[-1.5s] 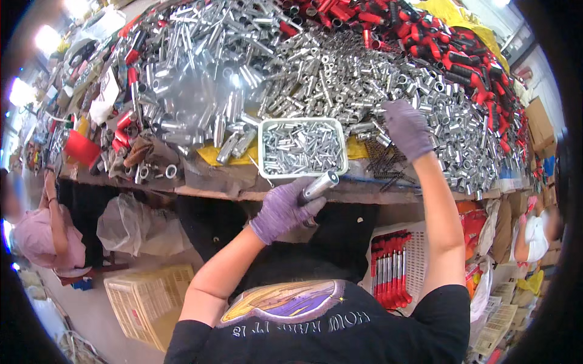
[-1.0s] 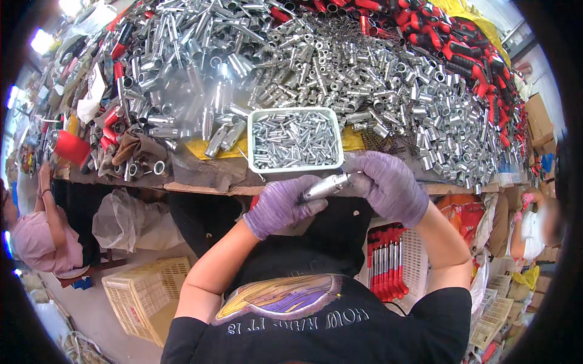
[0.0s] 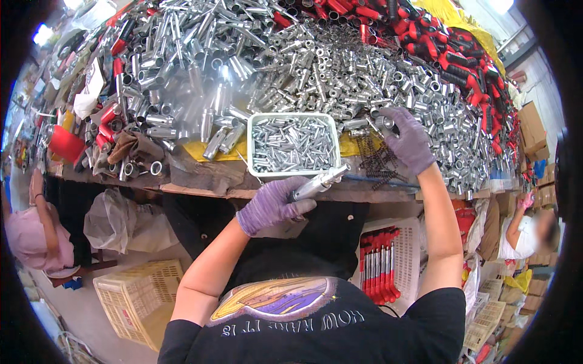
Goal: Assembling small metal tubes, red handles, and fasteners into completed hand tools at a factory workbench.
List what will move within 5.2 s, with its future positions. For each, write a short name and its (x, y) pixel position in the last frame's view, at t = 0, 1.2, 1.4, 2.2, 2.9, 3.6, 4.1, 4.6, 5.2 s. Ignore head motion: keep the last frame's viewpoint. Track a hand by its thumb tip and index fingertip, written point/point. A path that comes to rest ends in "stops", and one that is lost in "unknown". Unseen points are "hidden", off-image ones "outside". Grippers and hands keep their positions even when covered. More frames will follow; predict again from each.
red-handled metal tool: (308, 189) (310, 196) (308, 198) (303, 231) (295, 221) hidden hidden (305, 229) (347, 253)
short metal sleeve: (388, 125) (333, 187) (328, 192) hidden hidden hidden hidden hidden (313, 233)
long metal plunger rod: hidden hidden hidden hidden hidden hidden (287, 66) (420, 180) hidden
left hand: (313, 207)/(311, 186) (317, 213)/(319, 189) (316, 214)/(318, 192) (298, 226)/(305, 224) (293, 225)/(294, 220) (311, 227)/(316, 216) (276, 207)/(284, 200) (233, 192)/(245, 186) (309, 230)/(320, 220)
right hand: (385, 133)/(384, 114) (341, 191)/(338, 168) (326, 200)/(326, 179) (307, 244)/(305, 227) (292, 228)/(290, 212) (284, 199)/(282, 195) (284, 224)/(285, 222) (322, 228)/(313, 234) (358, 273)/(365, 254)

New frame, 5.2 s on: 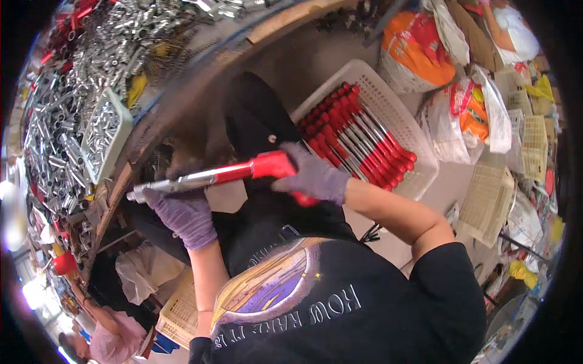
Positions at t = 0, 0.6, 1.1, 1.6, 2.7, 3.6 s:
red-handled metal tool: (232, 173) (389, 138) (334, 115) (340, 107) hidden hidden
left hand: (148, 191)/(166, 168) (205, 184)/(202, 171) (190, 207)/(193, 198) (189, 181)/(195, 175) (88, 190)/(93, 175) (82, 191)/(82, 188)
right hand: (280, 181)/(282, 150) (413, 146)/(419, 127) (351, 133)/(350, 129) (333, 119)/(335, 111) (76, 120)/(70, 105) (29, 86)/(34, 82)

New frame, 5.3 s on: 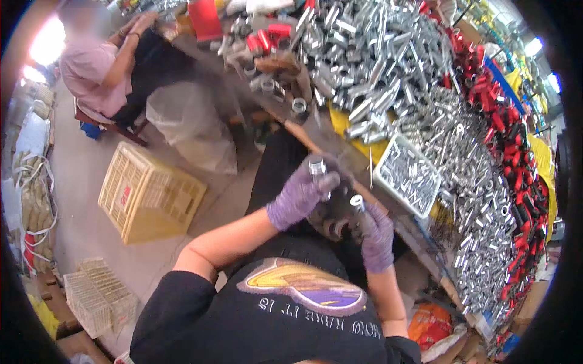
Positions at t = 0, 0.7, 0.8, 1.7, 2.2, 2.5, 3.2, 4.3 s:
threaded metal barrel tube: (319, 177) (297, 203) (314, 197) (320, 200) (373, 179) (372, 155) (370, 160) (374, 213)
small metal fitting: hidden hidden hidden (432, 110) (406, 165) hidden hidden hidden
dark coil spring: hidden hidden hidden hidden hidden (469, 98) (504, 102) (416, 198)
left hand: (333, 179)/(334, 164) (289, 175)/(296, 184) (322, 214)/(321, 205) (321, 200)/(326, 203) (377, 183)/(375, 163) (366, 168)/(372, 145) (365, 172)/(368, 151) (387, 190)/(390, 201)
right hand: (361, 212)/(350, 211) (326, 204)/(340, 193) (318, 205)/(334, 203) (428, 112)/(433, 101) (413, 179)/(416, 155) (469, 105)/(465, 98) (515, 118)/(517, 118) (439, 170)/(433, 177)

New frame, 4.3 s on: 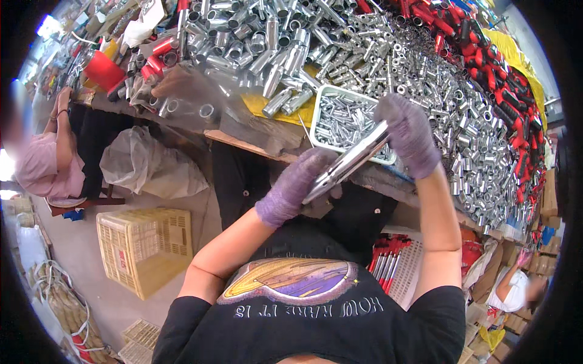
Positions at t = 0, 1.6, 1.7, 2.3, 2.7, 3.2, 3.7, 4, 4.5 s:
threaded metal barrel tube: (323, 182) (311, 175) (312, 175) (328, 180) (333, 201) (342, 202) (287, 110) (295, 109) (349, 177)
red tube sleeve: hidden hidden hidden hidden hidden hidden hidden (408, 3) (391, 155)
left hand: (323, 154)/(340, 160) (319, 189)/(320, 178) (321, 189)/(322, 178) (330, 202)/(328, 183) (335, 218)/(335, 184) (335, 221)/(339, 187) (294, 137)/(281, 106) (295, 132)/(293, 103) (342, 196)/(345, 171)
right hand: (379, 103)/(378, 112) (339, 149)/(335, 142) (337, 162)/(335, 154) (344, 197)/(338, 188) (346, 204)/(343, 185) (351, 207)/(348, 188) (412, 10)/outside (409, 8)/(410, 4) (396, 158)/(402, 127)

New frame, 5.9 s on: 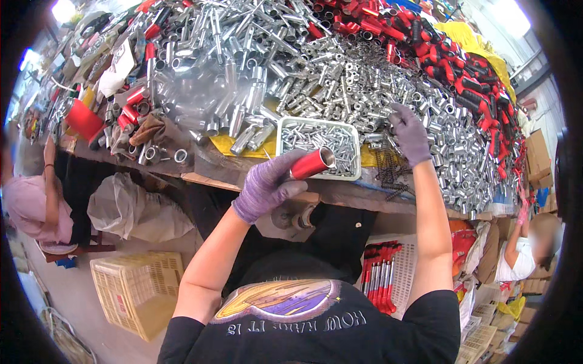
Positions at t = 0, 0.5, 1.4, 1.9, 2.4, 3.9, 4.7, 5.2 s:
threaded metal barrel tube: (285, 177) hidden hidden hidden hidden (273, 167) (266, 182) (269, 186)
red tube sleeve: (312, 164) (297, 166) (276, 177) (277, 176) (253, 172) (303, 159) (293, 183) (298, 190)
small metal bushing: (394, 111) (323, 153) hidden hidden hidden hidden hidden hidden
red pistol-grip handle: hidden hidden hidden hidden (430, 52) (347, 145) (338, 184) (349, 212)
left hand: (301, 190)/(300, 156) (296, 191)/(294, 156) (285, 196)/(284, 171) (283, 197)/(281, 167) (270, 188)/(264, 175) (292, 184)/(292, 158) (283, 202)/(288, 180) (270, 194)/(274, 177)
right hand: (392, 117)/(391, 109) (340, 161)/(332, 146) (321, 177)/(314, 156) (322, 168)/(310, 158) (428, 54)/(432, 61) (356, 166)/(338, 138) (332, 204)/(332, 169) (349, 210)/(339, 212)

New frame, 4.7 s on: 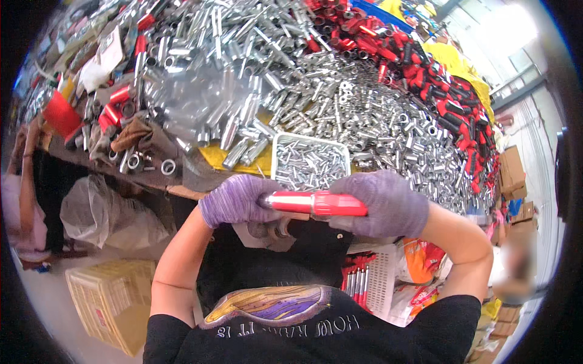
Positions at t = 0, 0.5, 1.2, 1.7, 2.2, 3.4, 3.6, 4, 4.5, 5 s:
threaded metal barrel tube: (264, 200) (265, 203) (274, 203) (274, 224) (212, 139) (269, 186) (270, 187) (270, 188) (274, 196) (277, 197)
red tube sleeve: (291, 202) (294, 208) (306, 209) (305, 230) (251, 198) hidden hidden hidden hidden hidden
red pistol-grip handle: (342, 206) (346, 230) (354, 230) (351, 244) (285, 249) (247, 240) (243, 238) hidden hidden hidden
short metal sleeve: hidden hidden hidden hidden hidden hidden (259, 79) (310, 109) (294, 183) (290, 192)
left hand: (277, 219)/(282, 197) (262, 209)/(267, 192) (265, 203)/(262, 194) (271, 229)/(280, 211) (204, 164)/(198, 135) (275, 198)/(271, 190) (277, 200)/(273, 187) (280, 201)/(273, 190) (286, 211)/(280, 190) (290, 212)/(281, 193)
right hand: (336, 225)/(335, 191) (347, 229)/(335, 230) (351, 231)/(348, 224) (351, 248)/(353, 230) (308, 261)/(291, 225) (282, 119)/(280, 113) (254, 82)/(263, 75) (303, 118)/(304, 100) (299, 187)/(295, 174) (305, 195)/(295, 173)

